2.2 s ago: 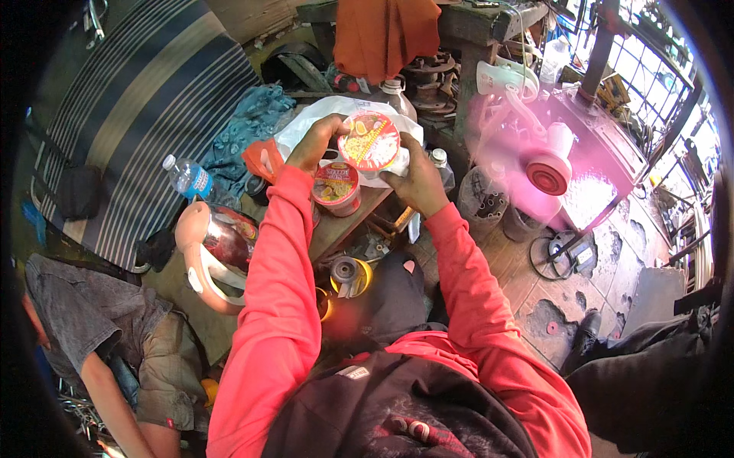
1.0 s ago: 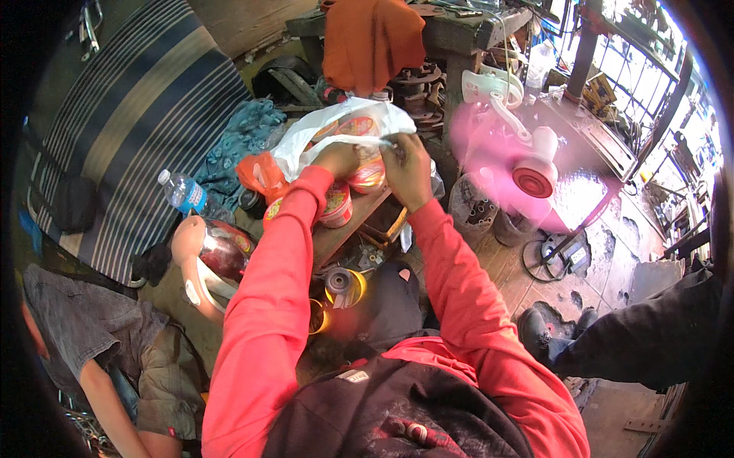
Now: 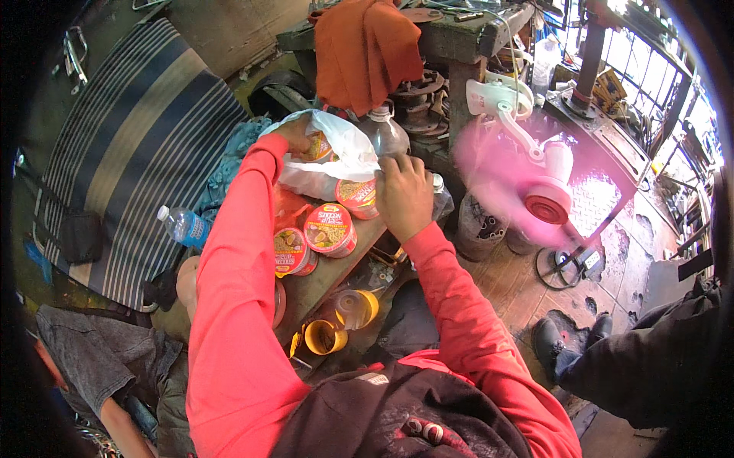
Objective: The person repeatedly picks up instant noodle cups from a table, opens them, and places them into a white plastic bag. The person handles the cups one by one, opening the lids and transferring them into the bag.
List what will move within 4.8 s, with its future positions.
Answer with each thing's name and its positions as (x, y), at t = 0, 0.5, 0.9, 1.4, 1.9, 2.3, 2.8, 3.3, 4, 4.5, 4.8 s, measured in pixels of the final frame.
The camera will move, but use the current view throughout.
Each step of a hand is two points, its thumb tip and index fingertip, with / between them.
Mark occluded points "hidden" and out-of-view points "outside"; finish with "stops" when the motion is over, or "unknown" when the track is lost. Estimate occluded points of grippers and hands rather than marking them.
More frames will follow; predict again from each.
white plastic bag: (327, 155) (324, 159) (307, 155) (310, 155) (300, 146) (311, 153) (312, 153) (306, 150) (308, 146) (286, 152) (286, 152)
left hand: (320, 147)/(307, 113) (322, 154)/(325, 126) (302, 149)/(299, 118) (284, 155)/(284, 148) (296, 170)/(286, 142) (287, 161)/(277, 152) (278, 143)/(280, 137) (266, 145)/(263, 141) (300, 165)/(287, 160) (264, 103)/(258, 101) (346, 246)/(322, 197)
right hand: (379, 175)/(379, 160) (345, 167)/(348, 152) (337, 152)/(328, 136) (332, 183)/(344, 162) (313, 171)/(328, 157) (377, 224)/(381, 211) (410, 258)/(414, 248) (432, 270)/(434, 262) (438, 292)/(438, 284) (422, 310)/(422, 299) (424, 334)/(423, 323)

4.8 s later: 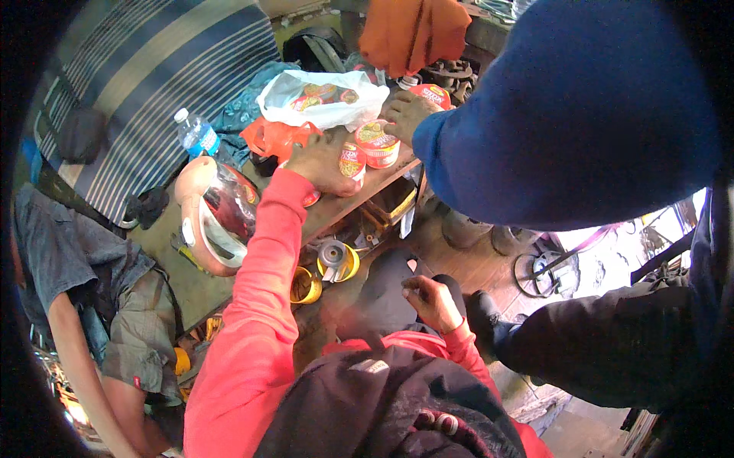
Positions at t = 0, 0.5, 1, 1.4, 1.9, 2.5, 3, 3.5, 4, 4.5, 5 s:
red instant noodle cup: (350, 166) (378, 226) (419, 303) (432, 289) (436, 279) (454, 293) (452, 301) (462, 307) (487, 306) (482, 286) (478, 295)
left hand: (352, 187)/(340, 138) (393, 254)/(371, 192) (415, 311)/(406, 272) (426, 291)/(416, 260) (431, 282)/(422, 249) (458, 321)/(444, 265) (454, 327)/(439, 274) (466, 333)/(456, 284) (461, 317)/(492, 281) (477, 294)/(476, 264) (463, 273)/(477, 272)
right hand: (405, 294)/(404, 284) (414, 304)/(425, 272) (438, 311)/(428, 295) (441, 300)/(456, 276) (460, 288)/(457, 283) (468, 310)/(471, 305) (467, 315)/(470, 308) (480, 320)/(481, 317) (517, 311)/(514, 302) (501, 300)/(502, 299) (513, 302)/(508, 299)

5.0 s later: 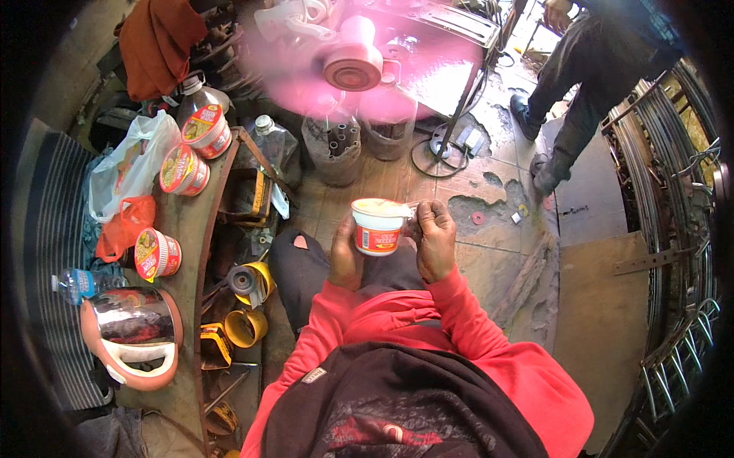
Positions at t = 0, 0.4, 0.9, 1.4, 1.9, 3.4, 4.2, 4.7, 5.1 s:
red instant noodle cup: (378, 226) (365, 239) (362, 252) (193, 256) (222, 245) (172, 218) stops
red instant noodle cup: (206, 132) (206, 132) (206, 132) (206, 132) (206, 132) (231, 212) (324, 244) (317, 243) (338, 252)
clear plastic wrapper: (413, 218) (414, 231) (413, 232) (130, 152) hidden hidden hidden hidden hidden
left hand: (349, 216)/(366, 201) (330, 231)/(367, 212) (341, 252)/(351, 222) (225, 256)/(163, 269) (251, 250)/(195, 242) (228, 233)/(186, 215) (317, 261)/(304, 225) (336, 256)/(294, 228) (356, 269)/(311, 228)
right hand: (423, 204)/(416, 205) (435, 199)/(415, 205) (396, 232)/(396, 230) (150, 165)/(133, 144) (153, 176)/(148, 170) (243, 200)/(245, 165) (347, 234)/(350, 221) (337, 242)/(341, 218) (348, 225)/(350, 211)

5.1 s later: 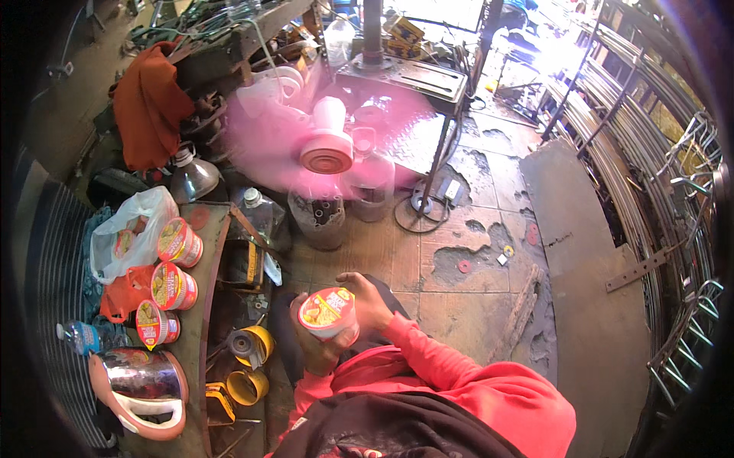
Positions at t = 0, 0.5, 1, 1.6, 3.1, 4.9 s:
red instant noodle cup: (329, 317) (305, 291) (308, 291) (314, 309) (299, 293) (289, 280)
left hand: (347, 332)/(303, 296) (279, 296)/(291, 274) (295, 301)/(291, 275) (286, 315)/(314, 286) (332, 313)/(274, 289) (285, 333)/(229, 323)
right hand: (337, 290)/(338, 277) (335, 281)/(325, 270) (338, 273)/(334, 272) (342, 274)/(335, 269) (330, 288)/(329, 279) (310, 268)/(279, 269)

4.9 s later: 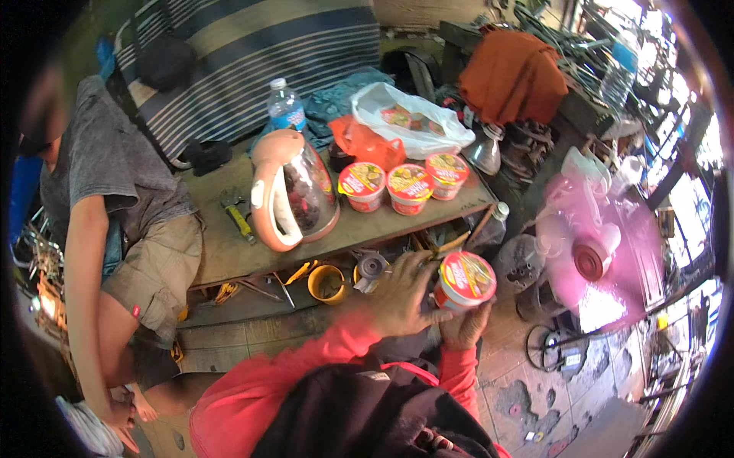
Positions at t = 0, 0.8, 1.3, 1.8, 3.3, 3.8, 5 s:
red instant noodle cup: (464, 282) (476, 324) (466, 321) (454, 288) (407, 275) (397, 267) (316, 212)
pink and steel electric kettle: (294, 189) (284, 187) (265, 182) stops
clear plastic wrapper: hidden hidden hidden hidden hidden (433, 280) (381, 359)
left hand: (445, 308)/(429, 259) (264, 213)/(259, 206) (238, 207)/(236, 199) (262, 236)/(223, 218) (414, 310)/(379, 254) (408, 290)/(377, 244) (334, 226)/(300, 206)
right hand: (495, 296)/(473, 270) (503, 333)/(481, 308) (496, 330)/(469, 301) (485, 302)/(457, 273) (440, 284)/(441, 282) (441, 291)/(435, 275) (400, 369)/(388, 359)

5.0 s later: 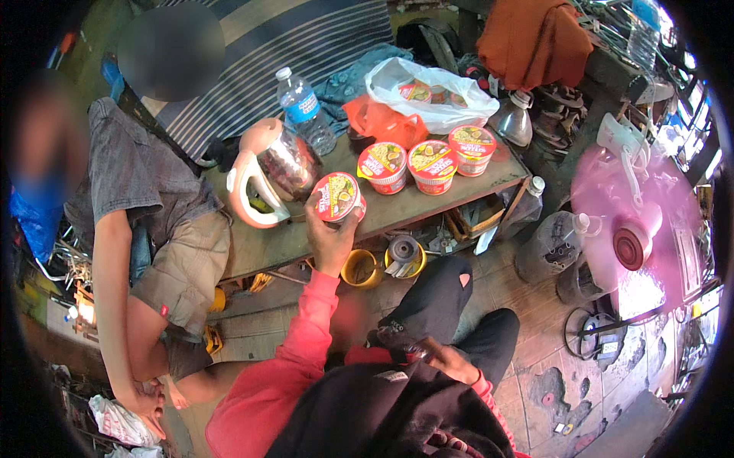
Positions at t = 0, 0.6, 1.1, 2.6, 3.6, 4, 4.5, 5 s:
red instant noodle cup: (471, 150) (471, 150) (494, 136) (372, 286) (415, 247) (419, 243) (412, 244) (410, 248)
clear plastic wrapper: (411, 346) (441, 327) (475, 311) hidden hidden hidden hidden hidden
left hand: (357, 211)/(322, 193) (434, 168)/(427, 140) (500, 159)/(479, 121) (384, 307)/(353, 262) (419, 261)/(403, 220) (432, 272)/(400, 212) (434, 272)/(392, 216) (427, 277)/(390, 221)
right hand: (429, 357)/(418, 346) (443, 333)/(439, 321) (465, 306)/(466, 306) (431, 118)/(427, 103) (441, 260)/(448, 243) (446, 255)/(451, 247) (441, 256)/(449, 245) (438, 260)/(450, 239)

